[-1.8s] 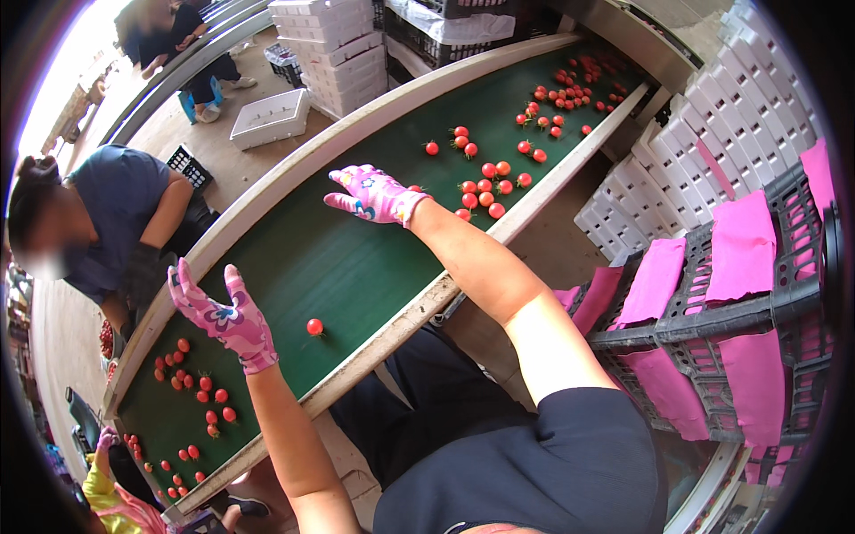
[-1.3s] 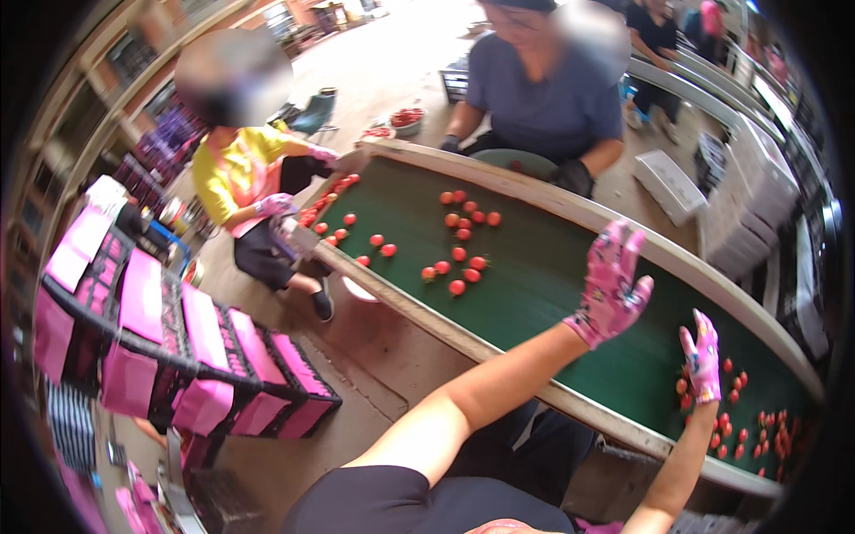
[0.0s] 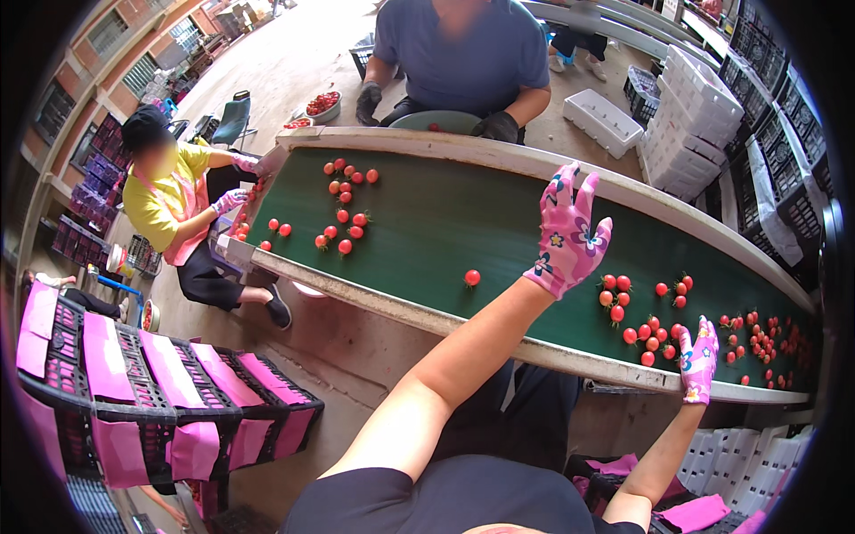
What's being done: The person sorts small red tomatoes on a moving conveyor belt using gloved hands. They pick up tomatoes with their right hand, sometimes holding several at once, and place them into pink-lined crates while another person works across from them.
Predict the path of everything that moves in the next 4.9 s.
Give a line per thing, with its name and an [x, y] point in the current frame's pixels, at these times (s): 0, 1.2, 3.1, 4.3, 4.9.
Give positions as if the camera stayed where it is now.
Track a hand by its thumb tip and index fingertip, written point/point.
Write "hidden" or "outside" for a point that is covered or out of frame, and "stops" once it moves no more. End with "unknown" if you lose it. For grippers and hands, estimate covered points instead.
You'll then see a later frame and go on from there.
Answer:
left hand: [605, 221]/[595, 172] [604, 221]/[594, 174] [602, 212]/[602, 175] [601, 221]/[605, 185] [589, 214]/[590, 182]
right hand: [682, 331]/[702, 318] [682, 322]/[700, 310] [656, 320]/[676, 297] [604, 410]/[622, 384] [637, 337]/[650, 303]

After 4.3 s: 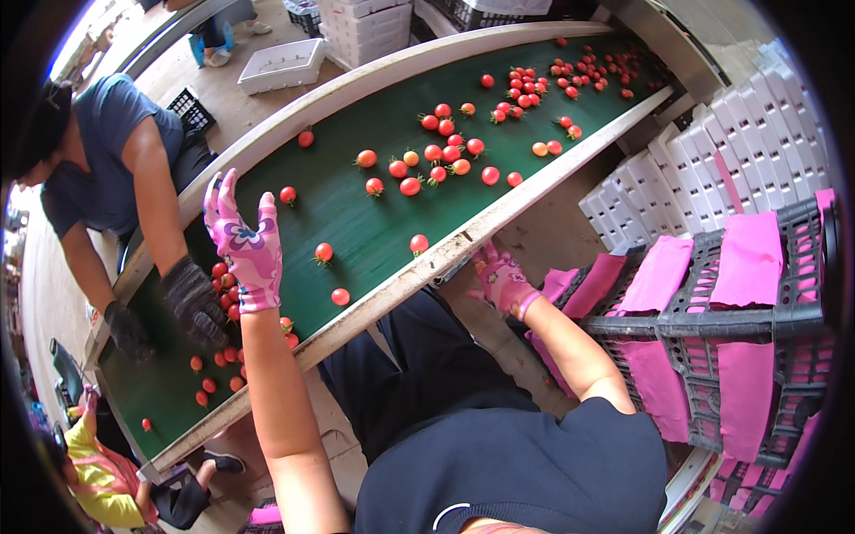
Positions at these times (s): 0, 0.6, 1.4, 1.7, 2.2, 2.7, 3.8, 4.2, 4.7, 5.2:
small red tomato: [498, 116] [498, 116] [505, 194] [507, 224] hidden hidden hidden hidden hidden hidden
left hand: [261, 197]/[229, 172] [255, 198]/[230, 176] [272, 196]/[249, 169] [268, 198]/[246, 170] [274, 196]/[254, 167] [279, 199]/[260, 175] [280, 201]/[260, 179] stops
right hand: [464, 297]/[458, 261] [400, 235]/[387, 193] [439, 149]/[442, 140] [495, 258]/[484, 246] [486, 313]/[455, 286] [432, 208]/[412, 176] [402, 211]/[397, 186] [408, 207]/[396, 179] [396, 177]/[387, 150] [428, 178]/[421, 159]

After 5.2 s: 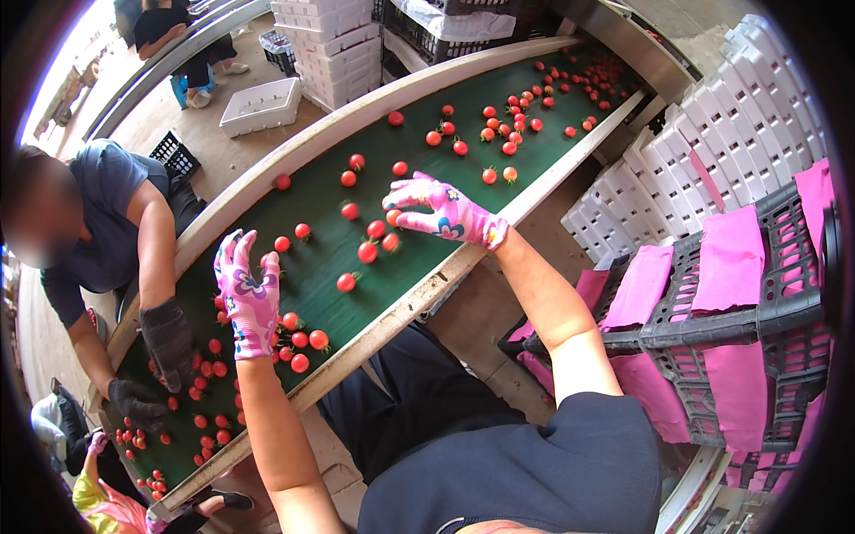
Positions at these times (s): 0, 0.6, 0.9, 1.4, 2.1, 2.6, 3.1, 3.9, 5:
small red tomato: hidden hidden hidden [529, 158] [529, 158] [529, 158] [529, 158] [444, 189] [378, 236]
left hand: [268, 257]/[251, 235] [270, 256]/[253, 235] [270, 259]/[254, 234] [263, 261]/[249, 236] [270, 260]/[254, 235] [270, 261]/[252, 237] [274, 263]/[262, 237] [278, 271]/[267, 242] [279, 271]/[272, 242]
right hand: [400, 221]/[392, 203] [369, 185]/[364, 151] [408, 173]/[409, 141] [438, 180]/[437, 158] [440, 177]/[432, 154] [405, 218]/[392, 200] [491, 166]/[512, 162] [414, 165]/[411, 143] [451, 165]/[454, 150]

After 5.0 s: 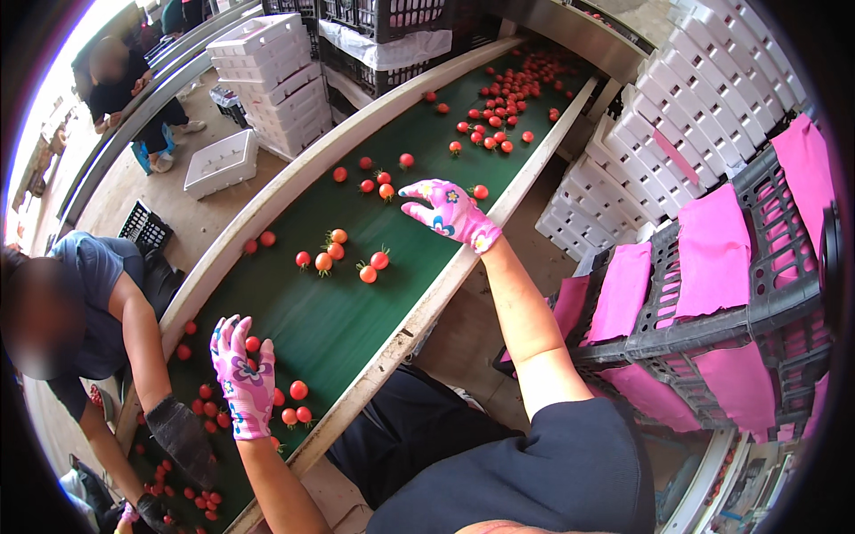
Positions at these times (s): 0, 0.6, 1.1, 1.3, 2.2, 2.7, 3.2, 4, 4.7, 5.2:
left hand: [260, 347]/[246, 321] [262, 345]/[246, 321] [252, 339]/[232, 321] [241, 335]/[221, 320] [245, 337]/[229, 321] [330, 298]/[324, 276] [336, 301]/[329, 281] [340, 304]/[334, 284] [298, 287]/[286, 275] [286, 284]/[275, 272]
right hand: [406, 209]/[407, 192] [427, 178]/[436, 154] [400, 200]/[396, 185] [397, 193]/[404, 165] [357, 236]/[358, 214] [370, 239]/[370, 214] [394, 207]/[398, 179] [330, 235]/[325, 219] [437, 216]/[448, 186] [382, 209]/[388, 172]

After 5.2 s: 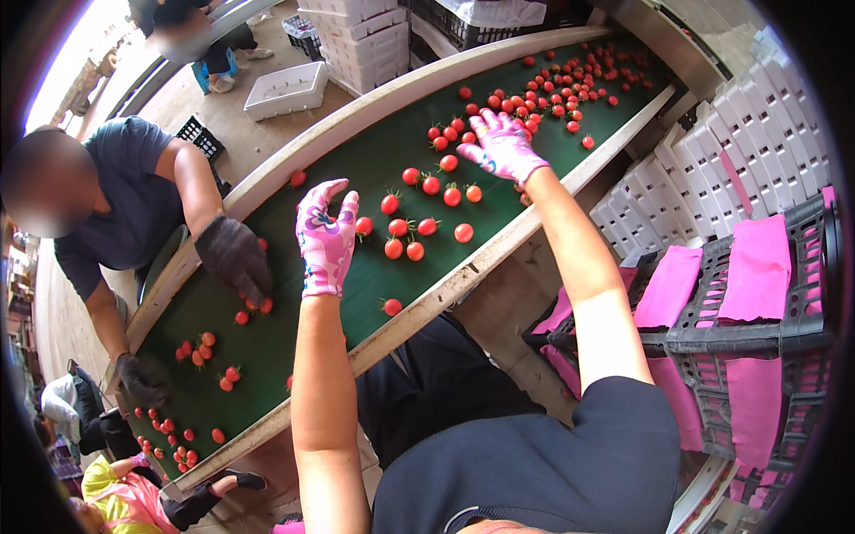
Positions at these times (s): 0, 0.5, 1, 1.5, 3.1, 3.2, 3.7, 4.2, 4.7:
left hand: [351, 199]/[342, 186] [359, 198]/[350, 183] [349, 195]/[339, 183] [341, 194]/[332, 182] [352, 197]/[343, 185] [350, 198]/[342, 185] [355, 197]/[347, 185] [324, 192]/[317, 181] [325, 194]/[318, 183]
right hand: [458, 151]/[470, 118] [474, 158]/[485, 125] [448, 165]/[445, 138] [410, 199]/[399, 184] [403, 245]/[393, 218] [402, 244]/[393, 218] [463, 156]/[481, 121] [449, 162]/[451, 138] [378, 196]/[366, 157]

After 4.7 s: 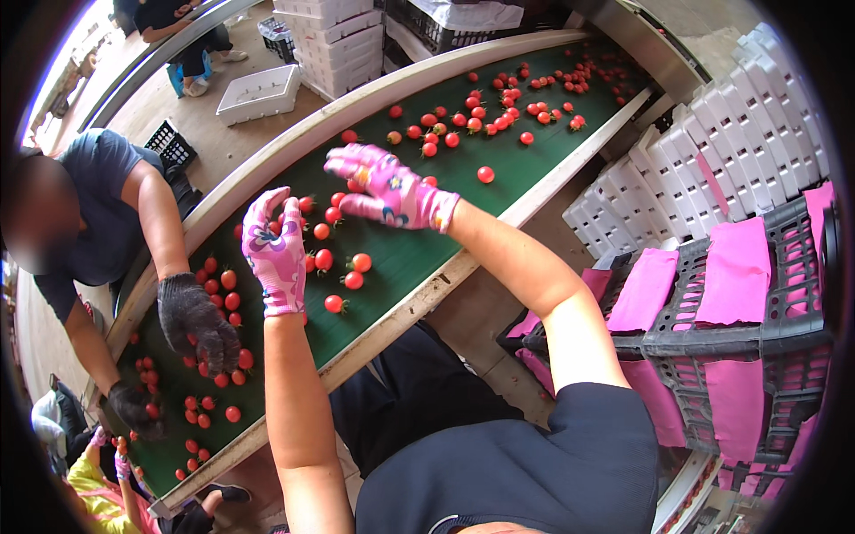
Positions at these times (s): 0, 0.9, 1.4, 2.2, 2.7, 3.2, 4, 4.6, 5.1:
left hand: [294, 203]/[287, 192] [295, 203]/[290, 189] [305, 206]/[298, 194] [311, 209]/[308, 194] [360, 228]/[358, 195] [553, 392]/[586, 347] [430, 184]/[438, 167] [418, 187]/[422, 174] [419, 191]/[421, 179]
right hand: [348, 205]/[336, 165] [469, 134]/[476, 121] [438, 168]/[438, 160] [415, 137]/[427, 112] [416, 225]/[411, 205] [444, 198]/[444, 184] [451, 220]/[440, 197] [468, 159]/[468, 134] [464, 145]/[461, 136]

